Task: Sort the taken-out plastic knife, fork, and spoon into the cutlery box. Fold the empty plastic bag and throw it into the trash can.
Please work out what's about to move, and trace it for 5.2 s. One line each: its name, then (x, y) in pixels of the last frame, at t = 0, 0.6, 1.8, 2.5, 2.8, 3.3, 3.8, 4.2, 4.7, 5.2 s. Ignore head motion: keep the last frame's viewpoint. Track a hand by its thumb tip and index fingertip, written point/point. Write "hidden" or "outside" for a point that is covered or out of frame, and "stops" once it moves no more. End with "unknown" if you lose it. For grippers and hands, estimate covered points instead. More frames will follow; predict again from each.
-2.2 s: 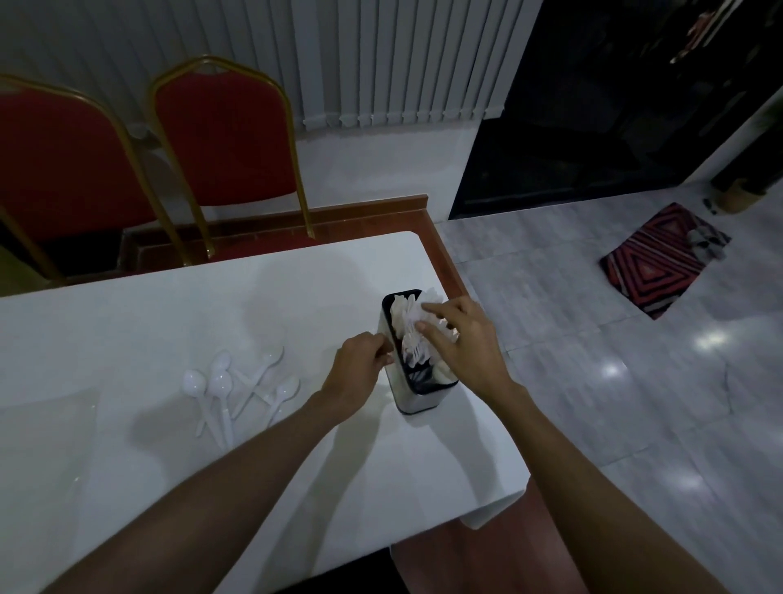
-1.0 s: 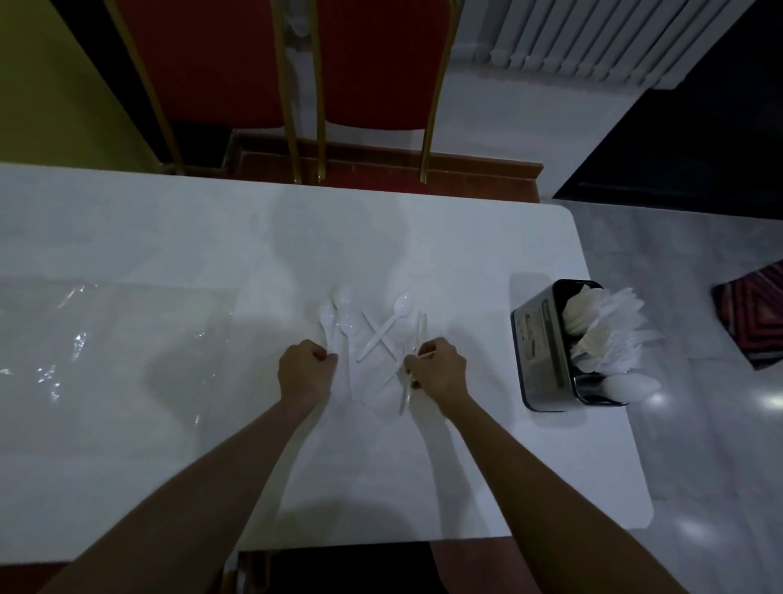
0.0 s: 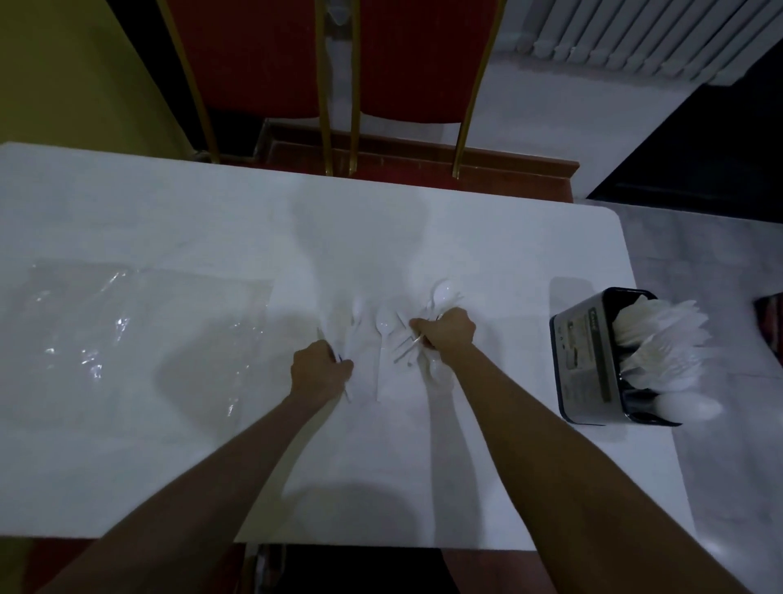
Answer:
bunch of white plastic spoons: (345, 345) (378, 338) (405, 299) (671, 353) (692, 377) (699, 395) (719, 411) hidden hidden hidden
bunch of white plastic spoons: (428, 321) (437, 347) (518, 321) outside outside (751, 415) (770, 430) hidden hidden hidden
left hand: (348, 365)/(339, 368) (390, 369)/(376, 370) (416, 325)/(406, 331) (656, 387)/(646, 381) (661, 394)/(647, 389) (657, 407)/(648, 387) (651, 411)/(646, 407) (644, 407)/(636, 400) (621, 396)/(622, 387) (624, 280)/(600, 283)
right hand: (411, 319)/(426, 329) (458, 328)/(449, 333) (476, 336)/(506, 358) (723, 397)/(732, 388) (718, 401)/(728, 407) (670, 408)/(689, 412) (693, 427)/(716, 389) (706, 415)/(708, 403) (705, 445)/(750, 415) (594, 413)/(661, 412)

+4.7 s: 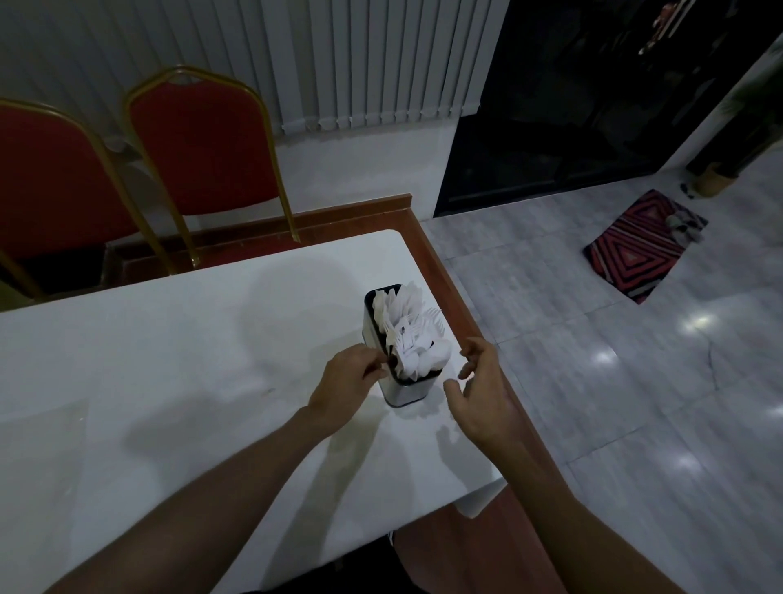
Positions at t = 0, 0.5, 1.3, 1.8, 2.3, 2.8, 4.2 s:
black and grey cutlery box: (401, 350) (401, 341) (256, 303) stops
clear plastic bag: (39, 490) (39, 490) (39, 490) (39, 490) (39, 490) (39, 490) (119, 500)
left hand: (382, 370)/(383, 363) (363, 284)/(365, 290) (174, 294)/(196, 302) (175, 297)/(191, 308) (125, 429)/(108, 421) (50, 532)/(45, 530) (42, 509)/(54, 523)
right hand: (445, 380)/(462, 345) (380, 391)/(430, 369) (293, 313)/(289, 268) (291, 312)/(287, 267) (291, 339)/(300, 319) (187, 431)/(178, 420) (85, 477)/(102, 477)

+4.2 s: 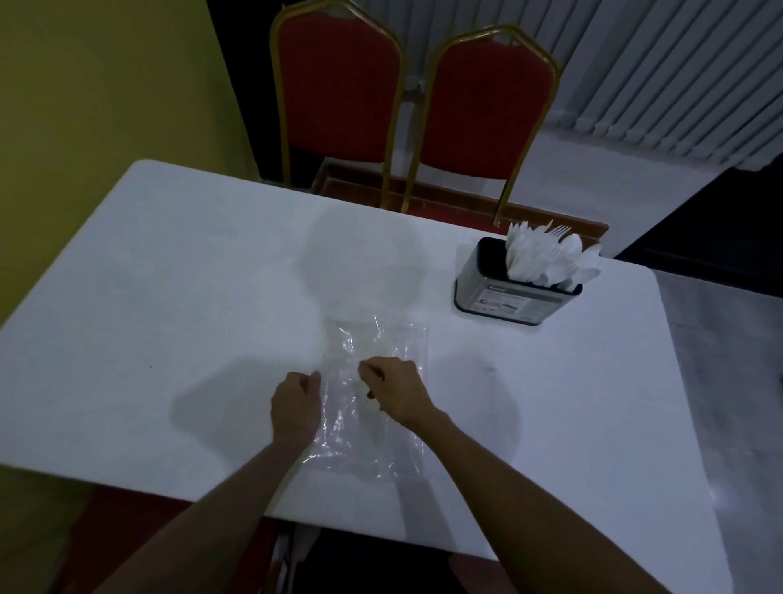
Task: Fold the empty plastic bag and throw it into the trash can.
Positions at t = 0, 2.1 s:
clear plastic bag: (365, 398) (621, 442)
left hand: (313, 372)/(310, 385) (662, 416)/(648, 406)
right hand: (362, 369)/(364, 374) (709, 474)/(708, 491)

